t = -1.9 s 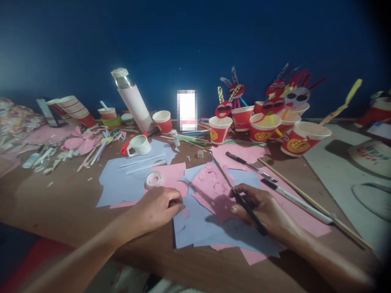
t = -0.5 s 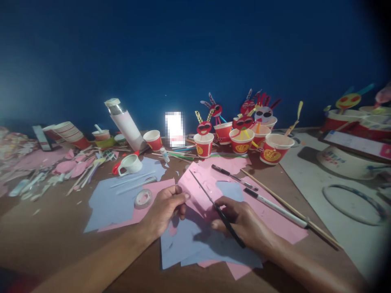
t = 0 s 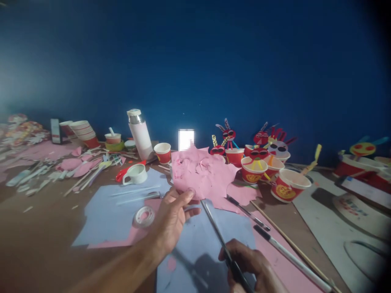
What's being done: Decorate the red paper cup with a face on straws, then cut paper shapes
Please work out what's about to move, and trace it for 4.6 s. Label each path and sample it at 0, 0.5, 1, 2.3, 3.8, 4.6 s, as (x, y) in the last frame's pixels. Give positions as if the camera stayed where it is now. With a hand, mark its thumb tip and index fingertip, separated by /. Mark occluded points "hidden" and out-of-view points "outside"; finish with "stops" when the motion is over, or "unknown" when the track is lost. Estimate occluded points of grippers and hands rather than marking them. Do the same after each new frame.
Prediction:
black-handled scissors: (225, 249) (222, 252) (224, 253) (225, 257) stops
jagged pink paper sheet: (203, 175) (197, 178) (211, 191) (207, 192) (211, 189) (221, 201)
left hand: (193, 191)/(189, 193) (192, 197)/(190, 203) (203, 211)/(203, 218) (201, 210)/(203, 216) (201, 209)/(204, 216) (203, 220)/(205, 224)

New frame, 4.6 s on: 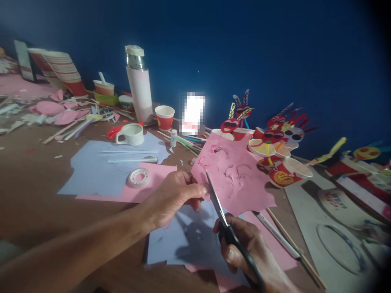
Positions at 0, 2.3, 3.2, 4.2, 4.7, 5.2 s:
jagged pink paper sheet: (232, 174) (237, 182) (231, 174) (226, 178) (226, 178) (232, 184)
left hand: (209, 190)/(209, 194) (210, 191)/(204, 195) (212, 198)/(213, 197) (203, 193)/(205, 192) (209, 188)/(203, 202) (208, 194)/(206, 203)
right hand: (222, 252)/(214, 235) (217, 247)/(213, 234) (231, 245)/(213, 237) (228, 242)/(215, 238) (224, 251)/(211, 241) (225, 252)/(211, 243)

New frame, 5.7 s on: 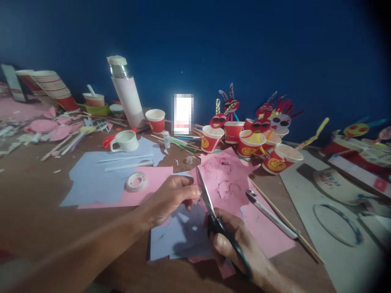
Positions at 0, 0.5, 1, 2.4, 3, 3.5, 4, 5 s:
jagged pink paper sheet: (224, 179) (224, 180) (225, 183) (225, 186) (226, 188) (226, 192) (226, 195) (221, 195)

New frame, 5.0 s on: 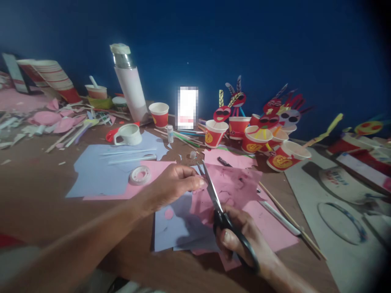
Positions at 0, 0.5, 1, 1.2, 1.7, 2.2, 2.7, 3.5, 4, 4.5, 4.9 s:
jagged pink paper sheet: (227, 190) (233, 189) (227, 198) (225, 200) (224, 200) (222, 200) (207, 198) (200, 207) (200, 210) stops
left hand: (205, 181)/(199, 191) (212, 181)/(210, 188) (206, 183)/(199, 191) (204, 183)/(199, 189) (201, 186)/(198, 191) (200, 186)/(195, 189) (200, 185)/(193, 190) (202, 190)/(198, 196) (199, 189)/(202, 191) (199, 189)/(201, 194) (200, 191)/(203, 196)
right hand: (220, 233)/(214, 227) (226, 234)/(215, 227) (224, 237)/(214, 229) (222, 239)/(214, 230) (221, 240)/(212, 229) (220, 241)/(213, 231) (219, 241)/(214, 235) (217, 242)/(212, 235) (220, 243)/(210, 235) (215, 240)/(208, 231) (215, 239)/(210, 232)

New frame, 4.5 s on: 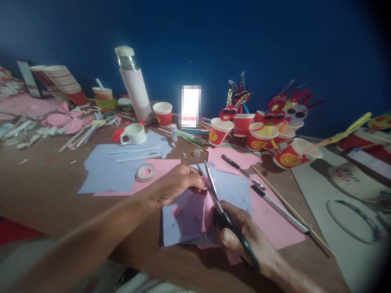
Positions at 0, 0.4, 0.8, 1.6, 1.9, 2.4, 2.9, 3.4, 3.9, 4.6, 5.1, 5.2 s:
black-handled scissors: (221, 212) (221, 211) (221, 212) (222, 211) (223, 215) (234, 205) (250, 198) (261, 192) (260, 183) (257, 185) (266, 183) (254, 185)
jagged pink paper sheet: (205, 206) (204, 207) (204, 208) (208, 205) (210, 203) (209, 196) (207, 198) (224, 195) (249, 199) (246, 195) (251, 194) (245, 181)
small round pink paper cutout: hidden hidden hidden hidden hidden (199, 175) (190, 176) (209, 178) (227, 200) (231, 196) (235, 187) (231, 178)
left hand: (204, 185)/(206, 190) (205, 187)/(208, 192) (206, 186)/(207, 191) (206, 186)/(207, 191) (205, 188)/(207, 194) (201, 177)/(197, 183) (196, 177)/(186, 182) (212, 180)/(202, 188) (231, 204)/(219, 211) (233, 197)/(225, 204) (242, 188)/(234, 195) (237, 180)/(233, 186)
right hand: (220, 233)/(213, 226) (220, 232)/(215, 227) (219, 232)/(215, 228) (221, 233)/(217, 227) (221, 237)/(219, 229) (243, 228)/(225, 217) (255, 211)/(234, 206) (261, 200)/(244, 197) (240, 202)/(244, 180) (238, 202)/(243, 184) (244, 194)/(247, 184) (243, 200)/(239, 189)

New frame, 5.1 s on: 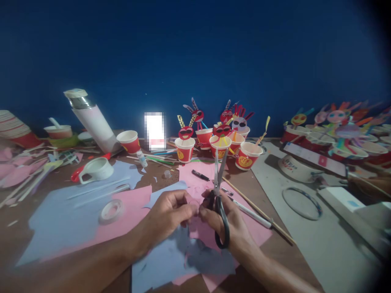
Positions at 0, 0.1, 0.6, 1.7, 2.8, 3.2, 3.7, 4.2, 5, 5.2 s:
black-handled scissors: (218, 195) (208, 201) (194, 215) stops
jagged pink paper sheet: (203, 212) (197, 200) stops
small round pink paper cutout: (194, 207) (188, 199) (180, 195) (183, 197) (182, 195) stops
left hand: (199, 206)/(195, 214) (193, 200)/(191, 207) (182, 197)/(184, 200) (185, 199)/(187, 201) (183, 197)/(185, 200) (181, 198)/(183, 201) (183, 192)/(185, 197) (183, 196)/(184, 201) (182, 197)/(182, 203) (185, 193)/(185, 202)
right hand: (199, 212)/(205, 200) (196, 220)/(199, 208) (189, 238)/(186, 225) (190, 235)/(188, 230) (188, 234)/(189, 230) (187, 234)/(189, 231) (189, 235)/(189, 230) (188, 237)/(188, 232) (187, 237)/(188, 233) (189, 233)/(189, 229)

